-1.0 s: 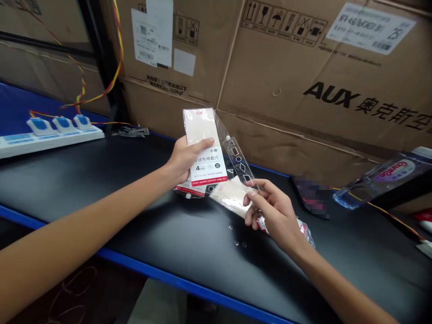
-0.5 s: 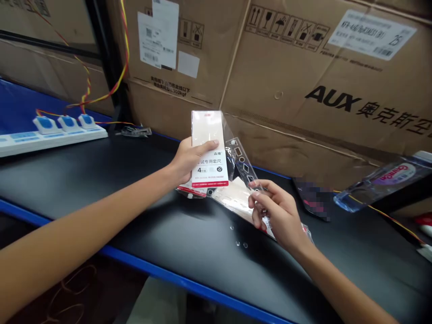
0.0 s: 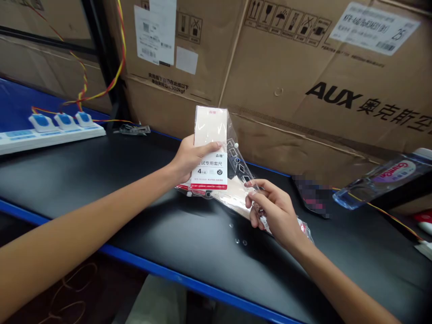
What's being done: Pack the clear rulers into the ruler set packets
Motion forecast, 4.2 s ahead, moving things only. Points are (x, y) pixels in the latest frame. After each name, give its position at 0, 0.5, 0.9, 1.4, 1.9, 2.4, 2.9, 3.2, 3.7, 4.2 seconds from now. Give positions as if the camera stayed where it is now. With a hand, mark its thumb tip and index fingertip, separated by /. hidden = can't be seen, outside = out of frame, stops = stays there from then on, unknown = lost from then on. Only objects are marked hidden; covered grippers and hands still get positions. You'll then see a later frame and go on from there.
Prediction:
red and white ruler set packet: (211, 150) (229, 172) (223, 166) (228, 179) (229, 183) (251, 180) (267, 197) (266, 205) (261, 207) (261, 207)
clear stencil ruler: (240, 167) (244, 194) (242, 188) (249, 195) hidden hidden hidden hidden hidden hidden
red and white ruler set packet: (188, 185) (188, 185) (188, 185) (188, 185) (188, 185) (188, 185) (188, 185) (188, 185) (198, 173) (217, 171)
left hand: (224, 145)/(217, 141) (244, 172)/(240, 164) (238, 162)/(234, 156) (243, 169)/(239, 169) (240, 163)/(236, 177) (250, 176)/(250, 177) (253, 180)/(240, 191) (229, 168)/(224, 171) (208, 174)/(200, 162) (208, 174)/(209, 172)
right hand: (249, 191)/(247, 188) (241, 191)/(235, 196) (242, 196)/(237, 188) (247, 200)/(244, 197) (243, 202)/(242, 208) (274, 171)/(251, 180) (266, 187)/(269, 191) (269, 198)/(269, 205) (269, 189)/(266, 183) (277, 187)/(270, 185)

